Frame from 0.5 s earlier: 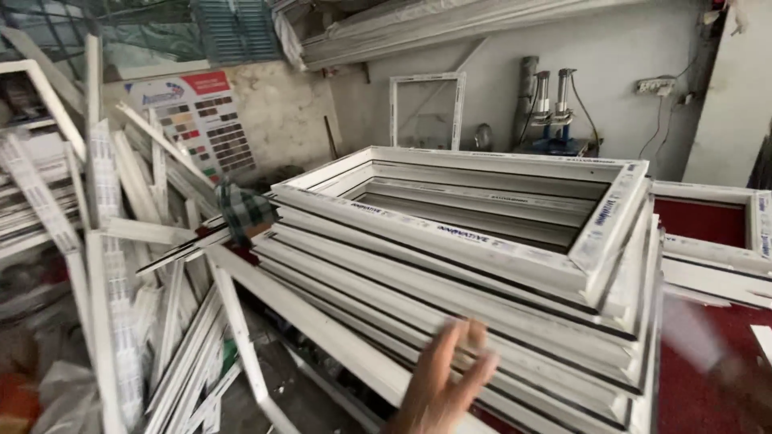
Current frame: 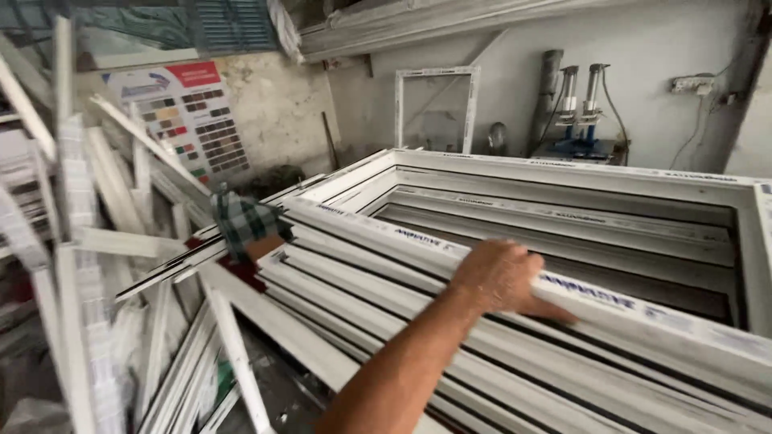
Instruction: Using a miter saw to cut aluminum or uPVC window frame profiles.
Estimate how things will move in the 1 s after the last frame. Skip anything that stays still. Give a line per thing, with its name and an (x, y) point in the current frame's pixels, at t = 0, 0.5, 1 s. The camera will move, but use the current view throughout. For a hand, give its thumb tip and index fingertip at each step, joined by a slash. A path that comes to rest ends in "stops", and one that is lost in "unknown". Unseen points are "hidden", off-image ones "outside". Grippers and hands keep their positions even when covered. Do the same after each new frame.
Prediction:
white uPVC window frame: (549, 229) (497, 214) (491, 247)
left hand: (560, 328)/(510, 285) (562, 336)/(506, 290) (559, 337)/(541, 310)

